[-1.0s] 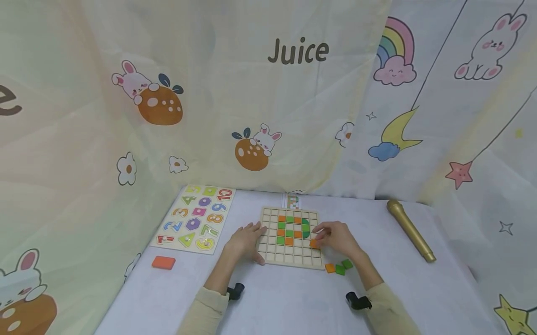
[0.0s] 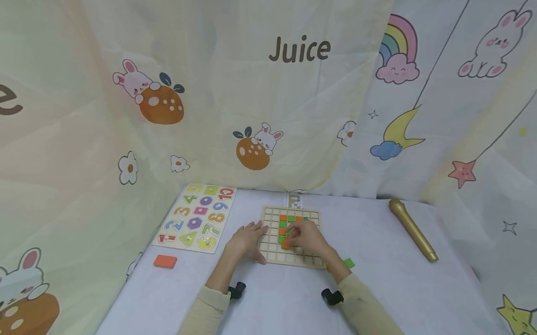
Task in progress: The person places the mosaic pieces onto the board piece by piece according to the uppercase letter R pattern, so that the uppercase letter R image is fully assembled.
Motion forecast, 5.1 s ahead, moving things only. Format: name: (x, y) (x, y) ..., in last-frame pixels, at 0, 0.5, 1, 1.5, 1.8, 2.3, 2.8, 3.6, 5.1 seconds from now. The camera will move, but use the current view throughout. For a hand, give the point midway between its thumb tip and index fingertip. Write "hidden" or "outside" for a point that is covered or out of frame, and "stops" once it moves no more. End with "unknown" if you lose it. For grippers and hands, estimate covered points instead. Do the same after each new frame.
green square mosaic tile: (341, 269) (341, 269) (341, 269) (341, 269) (341, 269) (341, 269) (339, 268) (326, 255) (281, 253)
right hand: (287, 240) (283, 244) (288, 242) (309, 237) (323, 240) (340, 261) (338, 267) (326, 251) (282, 248)

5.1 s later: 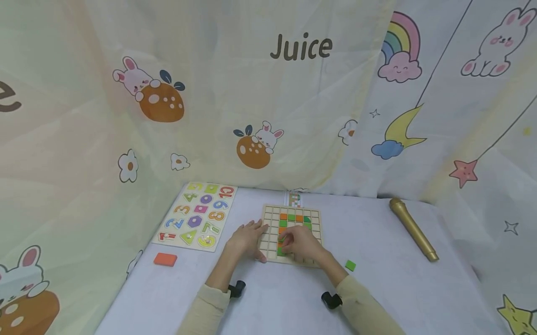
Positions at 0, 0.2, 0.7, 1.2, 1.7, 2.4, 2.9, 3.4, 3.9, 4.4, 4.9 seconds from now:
green square mosaic tile: (351, 265) (351, 265) (351, 265) (351, 265) (351, 265) hidden hidden (340, 251) (314, 242) (301, 245) (299, 248)
right hand: (282, 247) (282, 251) (282, 251) (294, 244) (316, 243) (345, 261) (352, 260) (341, 246) (315, 241) (301, 243) (299, 247)

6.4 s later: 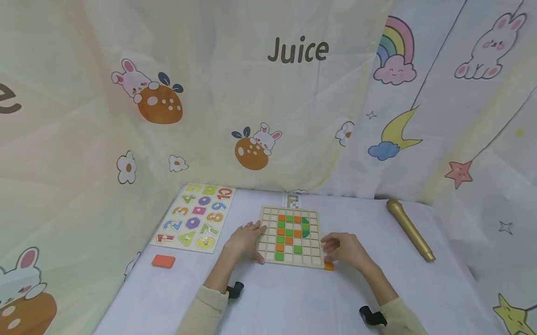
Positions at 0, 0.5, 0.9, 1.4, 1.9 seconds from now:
orange square mosaic tile: (329, 266) (328, 266) (330, 263) (320, 250) (308, 256)
right hand: (325, 253) (329, 262) (330, 258) (322, 244) (309, 250)

